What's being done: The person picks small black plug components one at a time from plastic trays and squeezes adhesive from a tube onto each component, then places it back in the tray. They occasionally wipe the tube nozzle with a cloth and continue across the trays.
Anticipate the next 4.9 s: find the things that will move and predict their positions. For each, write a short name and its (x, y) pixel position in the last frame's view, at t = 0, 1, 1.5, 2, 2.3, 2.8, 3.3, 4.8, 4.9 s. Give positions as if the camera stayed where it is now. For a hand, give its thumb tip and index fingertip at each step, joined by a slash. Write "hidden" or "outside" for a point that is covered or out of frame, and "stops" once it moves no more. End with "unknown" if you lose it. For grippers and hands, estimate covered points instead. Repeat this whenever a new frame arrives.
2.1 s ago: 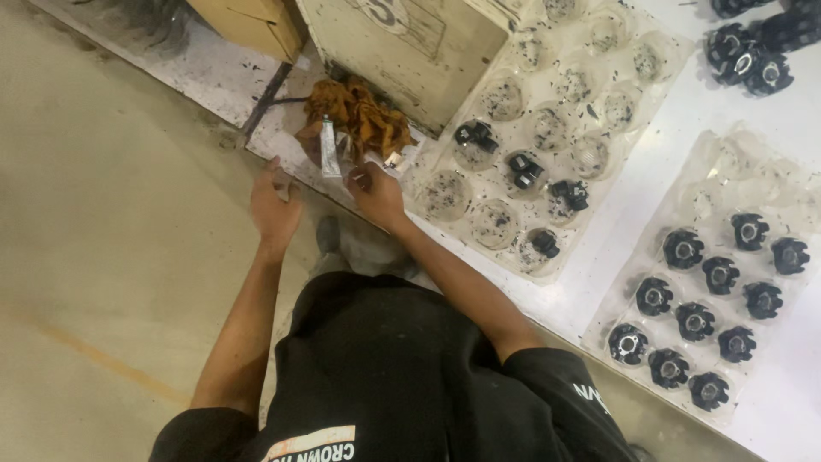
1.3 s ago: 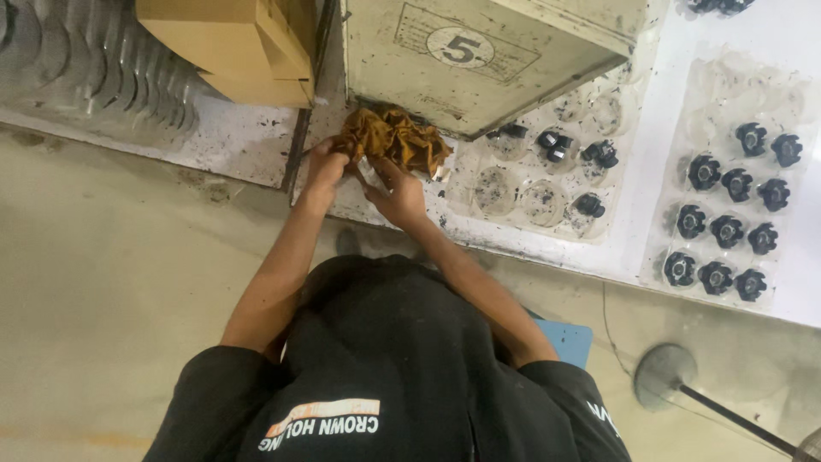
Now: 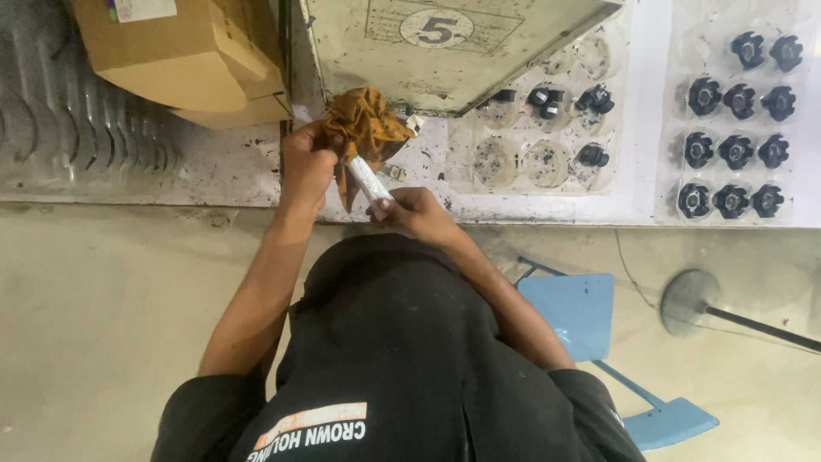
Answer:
white and blue adhesive tube: (367, 181) (431, 203) (423, 214) (441, 199) (439, 201) (436, 195) (442, 180) (56, 315) outside
stained orange cloth: (362, 131) (407, 137) (387, 149) (421, 147) (411, 148) (369, 164) (377, 163) (289, 149) (289, 149)
left hand: (342, 143)/(347, 135) (384, 152)/(411, 128) (371, 145)/(381, 136) (419, 169)/(423, 154) (405, 170)/(409, 159) (368, 175)/(376, 159) (372, 190)/(378, 158) outside outside
right hand: (383, 206)/(379, 211) (449, 251)/(439, 249) (435, 259)/(444, 218) (464, 213)/(448, 205) (451, 211)/(444, 199) (452, 208)/(457, 188) (458, 192)/(456, 173) (65, 306)/(64, 311) outside

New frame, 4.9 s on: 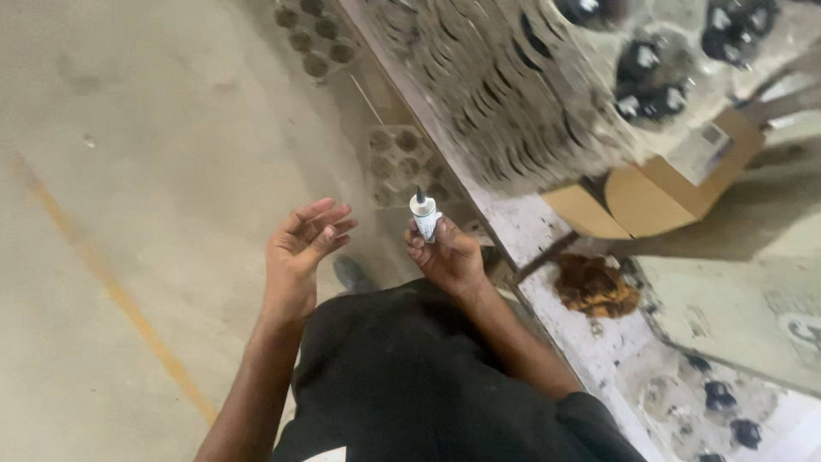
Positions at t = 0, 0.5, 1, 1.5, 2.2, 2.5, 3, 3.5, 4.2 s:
white and blue adhesive tube: (425, 216) (386, 69) outside outside outside outside outside outside outside
left hand: (332, 227)/(330, 204) (251, 122)/(249, 106) outside outside outside outside outside outside outside
right hand: (446, 222)/(419, 218) (404, 77)/(387, 61) outside outside outside outside outside outside outside

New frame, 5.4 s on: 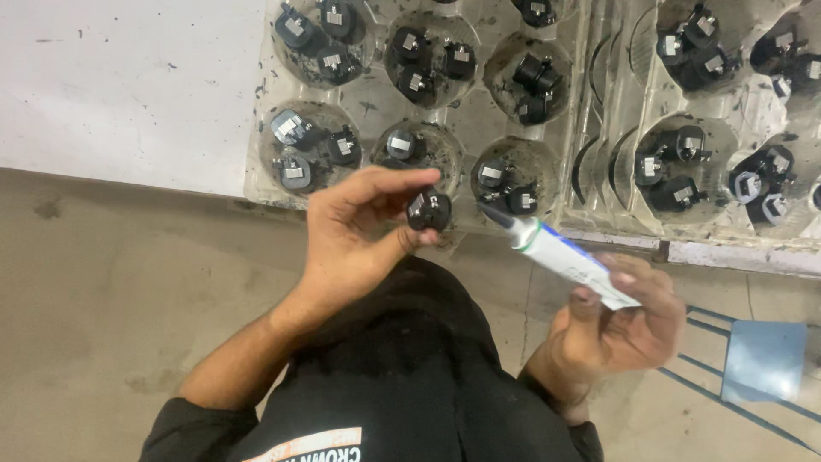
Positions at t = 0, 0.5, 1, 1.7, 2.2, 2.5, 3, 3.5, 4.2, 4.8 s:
white and blue adhesive tube: (564, 258) (594, 256) (592, 243) (544, 269) (542, 290) (538, 290) (531, 293) (520, 294) (531, 284) (542, 277)
small black plug component: (430, 210) (434, 187) stops
small black plug component: hidden hidden hidden (417, 229) (431, 220) (432, 221) (436, 225) (432, 218) (443, 237) (441, 230)
left hand: (430, 225)/(430, 177) (431, 199)/(443, 166) (406, 195)/(375, 177) (430, 248)/(418, 211) (436, 235)/(438, 185) (433, 237)/(438, 184) (433, 245)/(443, 189) (437, 245)/(440, 186) (432, 261)/(447, 211) (431, 250)/(443, 202)
right hand: (585, 284)/(629, 279) (617, 286)/(662, 280) (625, 272)/(645, 253) (569, 289)/(601, 278) (557, 316)/(606, 317) (555, 313)/(602, 321) (540, 309)/(583, 324) (532, 315)/(575, 328) (547, 306)/(596, 320) (561, 296)/(608, 309)

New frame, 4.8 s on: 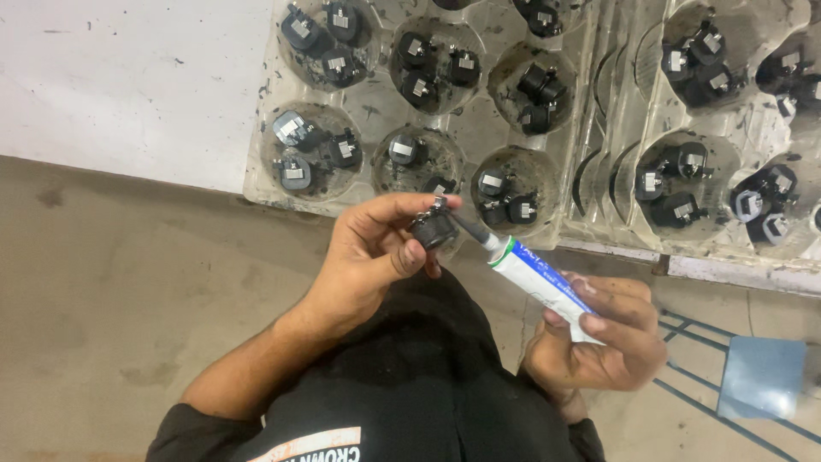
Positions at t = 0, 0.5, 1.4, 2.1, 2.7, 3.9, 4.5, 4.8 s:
white and blue adhesive tube: (536, 280) (575, 273) (596, 265) (533, 296) (507, 308) (517, 310) (513, 306) (517, 303)
small black plug component: (434, 227) (398, 192) stops
small black plug component: (404, 150) (404, 150) (419, 144) (401, 245) (405, 242) (421, 262) stops
left hand: (423, 247)/(437, 200) (407, 211)/(378, 186) (395, 161)/(404, 155) (416, 262)/(411, 210) (412, 263)/(411, 208) (416, 287)/(430, 232) (399, 282)/(429, 240) (401, 285)/(426, 234)
right hand: (554, 300)/(602, 315) (593, 298)/(643, 312) (619, 291)/(632, 274) (549, 313)/(602, 323) (515, 325)/(561, 343) (536, 331)/(583, 353) (522, 320)/(575, 345) (532, 320)/(585, 338)

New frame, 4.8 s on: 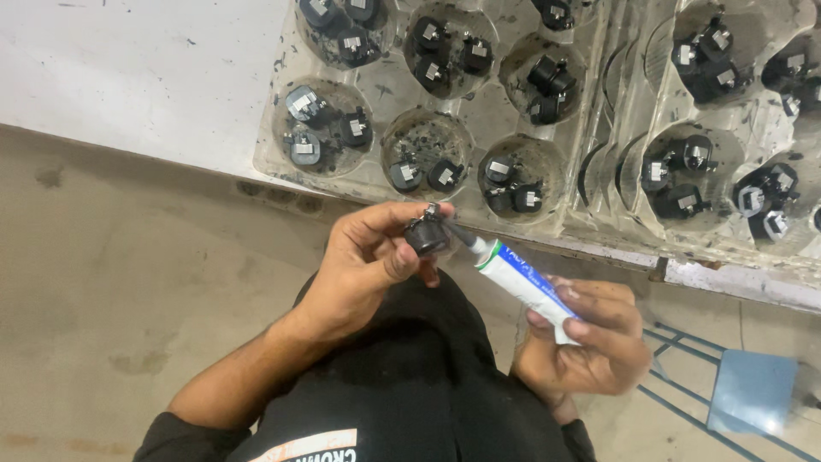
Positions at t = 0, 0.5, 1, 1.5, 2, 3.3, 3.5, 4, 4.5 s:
white and blue adhesive tube: (523, 284) (585, 275) (568, 265) (552, 252) (651, 296) (582, 310) (558, 324) (538, 323) (533, 324)
small black plug component: (427, 235) (420, 123) stops
small black plug component: (500, 169) (500, 169) (500, 169) (500, 169) (501, 170) (460, 224) (456, 231) (452, 240) (457, 239)
left hand: (414, 256)/(438, 210) (403, 136)/(433, 100) (405, 125)/(443, 99) (286, 86)/(278, 61) (467, 192)/(489, 173) (472, 251)/(482, 196) (465, 254)/(473, 205) (444, 257)/(463, 209) (452, 260)/(467, 206)
right hand: (538, 299)/(588, 319) (605, 300)/(648, 312) (593, 290)/(632, 295) (579, 274)/(612, 275) (679, 329)/(697, 321) (595, 340)/(624, 338) (574, 349)/(619, 362) (554, 339)/(601, 364) (536, 338)/(587, 372)

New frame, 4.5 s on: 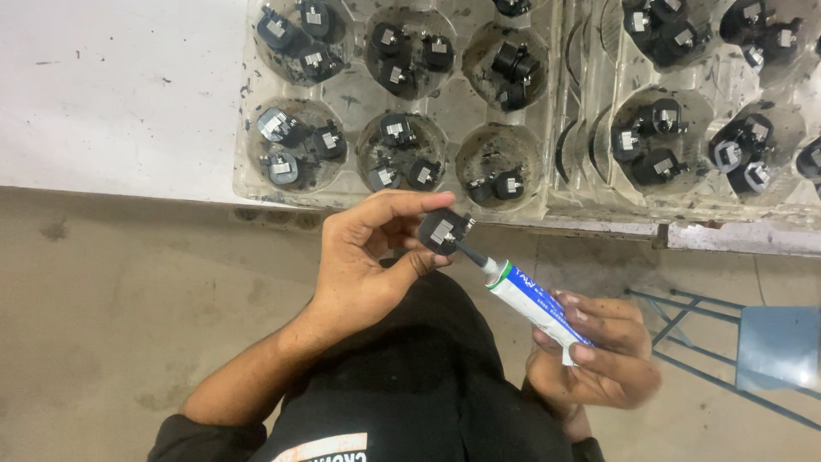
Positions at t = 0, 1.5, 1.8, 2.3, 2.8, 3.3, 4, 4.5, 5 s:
white and blue adhesive tube: (530, 303) (534, 287) (535, 289) (655, 305) (691, 293) (715, 272) (619, 265) (589, 287) (581, 304)
small black plug component: (444, 231) (450, 236) (453, 236) (479, 146) (494, 147) (501, 145) stops
small black plug component: (481, 191) (481, 191) (481, 191) (481, 191) (481, 191) (492, 185) (527, 233) (504, 247) (499, 260)
left hand: (441, 251)/(447, 197) (443, 257)/(463, 212) (437, 250)/(459, 213) (469, 161)/(486, 127) (466, 143)/(477, 136) (501, 206)/(474, 187) (527, 251)/(514, 203) (504, 265)/(504, 213) (496, 279)/(499, 229)
right hand: (535, 316)/(587, 342) (553, 302)/(602, 324) (550, 305)/(599, 325) (672, 330)/(714, 351) (710, 315)/(748, 334) (745, 290)/(779, 302) (634, 279)/(669, 279) (605, 300)/(656, 308) (589, 315)/(641, 324)

